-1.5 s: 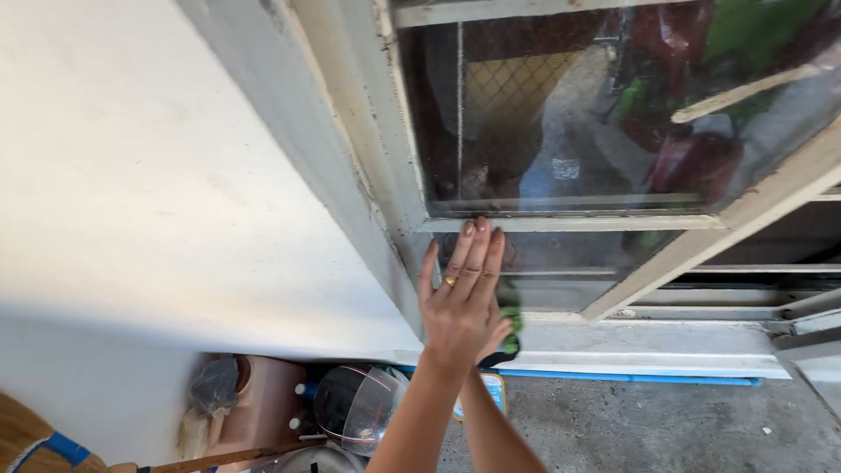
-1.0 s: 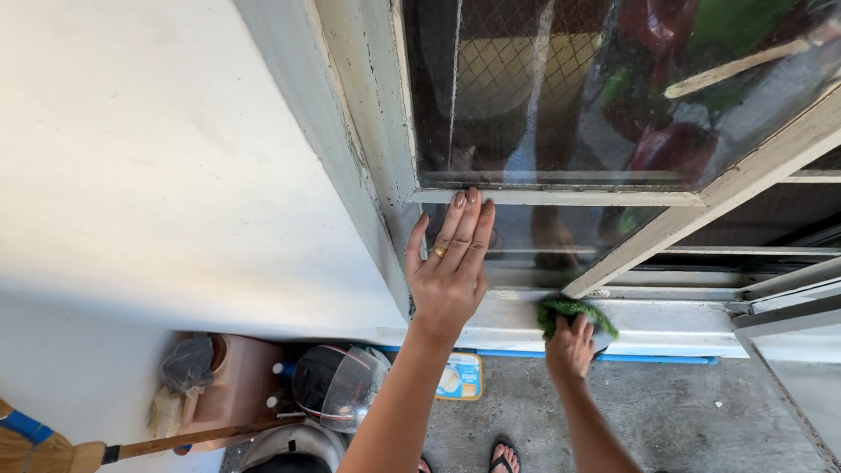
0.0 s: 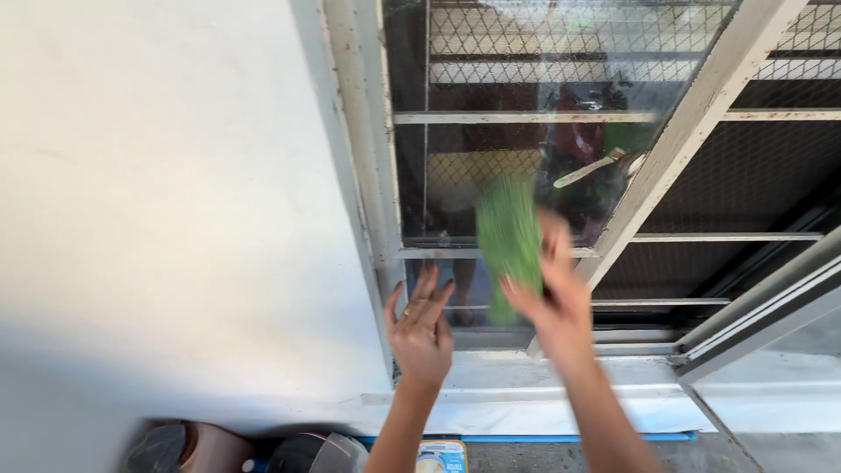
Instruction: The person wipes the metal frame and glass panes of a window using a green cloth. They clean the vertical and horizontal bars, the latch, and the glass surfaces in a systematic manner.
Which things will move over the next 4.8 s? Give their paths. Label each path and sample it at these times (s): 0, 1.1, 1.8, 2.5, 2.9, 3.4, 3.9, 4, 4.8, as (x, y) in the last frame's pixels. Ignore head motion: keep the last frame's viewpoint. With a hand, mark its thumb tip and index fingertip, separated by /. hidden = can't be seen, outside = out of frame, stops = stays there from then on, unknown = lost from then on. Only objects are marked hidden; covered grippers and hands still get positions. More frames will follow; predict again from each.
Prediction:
green and gray cleaning cloth: (510, 247) (454, 283) outside outside outside (840, 14) outside outside hidden
left hand: (431, 306)/(450, 285) (400, 381)/(415, 373) (445, 314)/(466, 269) (482, 195)/(471, 111) (466, 213)/(459, 139) (483, 211)/(475, 142) (495, 206)/(487, 138) (522, 195)/(517, 119) (517, 82)/outside
right hand: (504, 285)/(502, 250) (460, 307)/(425, 290) unknown

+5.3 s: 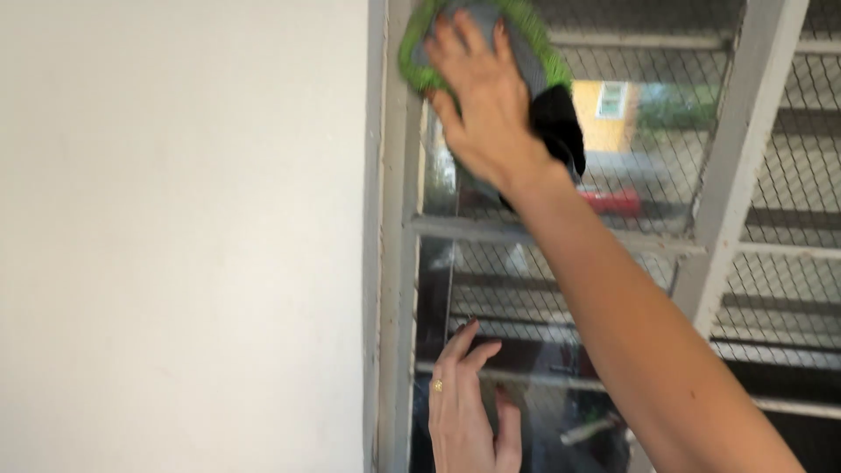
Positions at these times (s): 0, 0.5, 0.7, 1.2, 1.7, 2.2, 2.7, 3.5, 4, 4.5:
green and gray cleaning cloth: (493, 79) (658, 259) (648, 328) (683, 292) outside (453, 368) outside outside outside outside
left hand: (490, 400)/(487, 349) (476, 461)/(468, 408) (469, 467)/(459, 415) (476, 467)/(470, 416) outside outside outside outside outside outside
right hand: (434, 97)/(428, 48) (592, 274)/(595, 220) (598, 339)/(629, 288) (678, 287)/(739, 241) outside/(594, 448) (432, 393)/(420, 342) outside outside outside outside

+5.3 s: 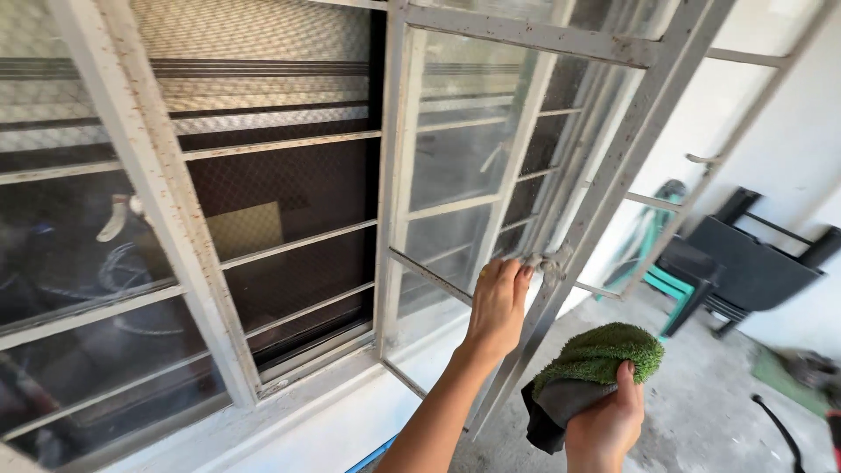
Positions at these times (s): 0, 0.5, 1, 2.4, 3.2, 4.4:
green and gray cleaning cloth: (591, 374) (398, 363) (241, 345) (369, 112) (278, 311) (356, 293)
metal-framed casement window panel: (513, 177) (375, 193) (233, 164) (266, 174) (279, 168) (256, 173)
left hand: (526, 270)/(522, 277) (317, 310)/(330, 289) (182, 260)/(195, 240) (117, 214)/(91, 194) (136, 202)/(67, 179) (251, 344)/(233, 304)
right hand: (630, 364)/(621, 347) (407, 345)/(398, 328) (220, 368)/(238, 319) (344, 111)/(365, 72) (292, 317)/(276, 297) (358, 306)/(356, 276)

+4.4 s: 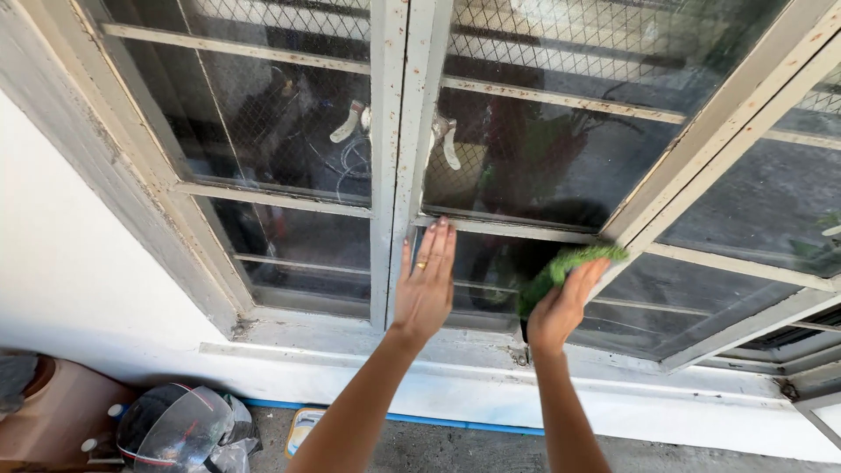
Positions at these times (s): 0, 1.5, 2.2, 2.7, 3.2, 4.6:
green and gray cleaning cloth: (568, 276) (515, 277) (711, 181) (663, 250) (668, 259) (411, 359)
left hand: (447, 270)/(450, 226) (430, 250)/(442, 219) (434, 242)/(447, 212) (436, 247)/(442, 214) (439, 248)/(439, 212) (425, 243)/(426, 215)
right hand: (561, 291)/(580, 258) (549, 258)/(551, 242) (664, 189)/(704, 151) (638, 273)/(657, 241) (658, 270)/(667, 237) (392, 342)/(403, 335)

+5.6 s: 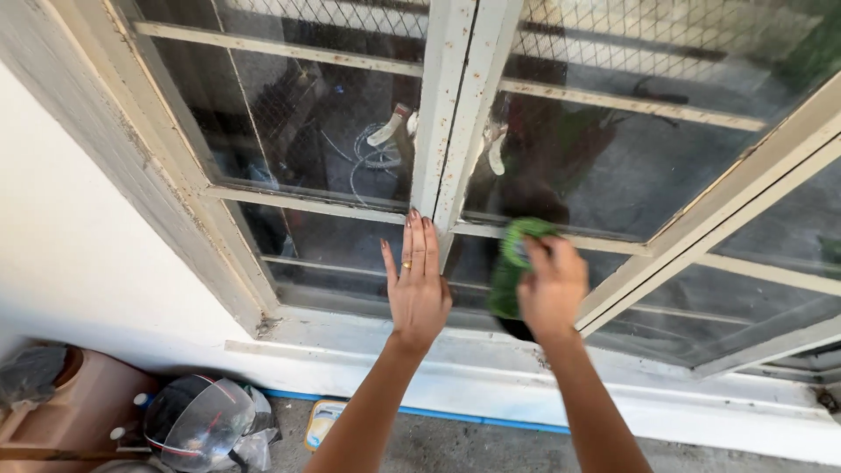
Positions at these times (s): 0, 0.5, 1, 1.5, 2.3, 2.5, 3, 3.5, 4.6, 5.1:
green and gray cleaning cloth: (520, 269) (550, 270) (579, 271) (480, 231) (530, 236) (657, 216) (635, 241) (620, 271) (758, 85) outside
left hand: (432, 273)/(423, 221) (480, 280)/(496, 231) (464, 290)/(468, 240) (381, 325)/(341, 282) (363, 308)/(333, 262) (389, 289)/(366, 238) (479, 230)/(445, 177) (492, 225)/(449, 175) (482, 237)/(457, 179) (461, 238)/(450, 180)
right hand: (537, 274)/(532, 239) (582, 274)/(583, 242) (604, 246)/(620, 232) (441, 252)/(437, 209) (511, 261)/(482, 228) (614, 236)/(625, 199) (645, 244)/(669, 227) (646, 256)/(668, 250) (677, 93)/(751, 22) outside

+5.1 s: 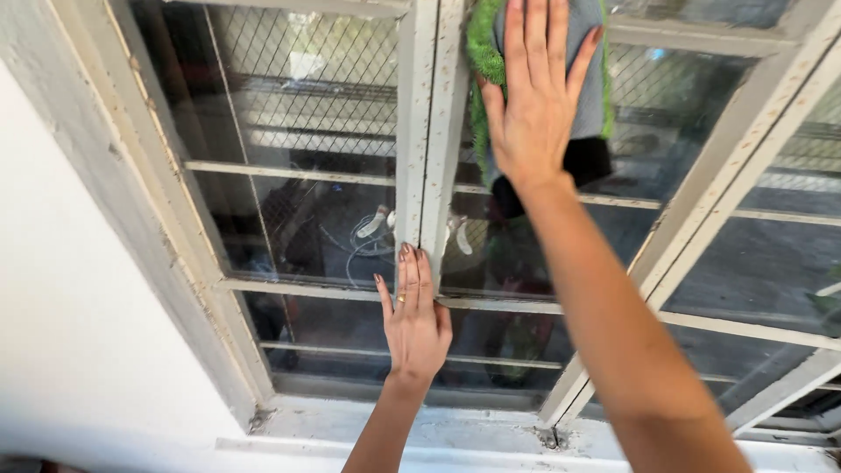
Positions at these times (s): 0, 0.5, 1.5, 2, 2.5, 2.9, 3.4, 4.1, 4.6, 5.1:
green and gray cleaning cloth: (541, 92) (498, 310) (467, 377) (520, 440) outside (690, 345) (737, 293) (725, 297) (837, 306) (834, 35)
left hand: (431, 305)/(415, 254) (419, 335)/(431, 291) (444, 343)/(450, 306) (453, 338)/(459, 305) (465, 358)/(457, 308) (562, 370)/(563, 313) (598, 336)/(599, 282) (600, 329)/(597, 272) (610, 333)/(608, 276) (628, 305)/(636, 247)
right hand: (490, 93)/(520, 21) (496, 326)/(478, 305) (475, 375)/(465, 362) (506, 441)/(514, 428) outside (684, 355)/(681, 335) (699, 295)/(711, 285) (696, 301)/(714, 285) (794, 309)/(810, 302) (731, 80)/outside

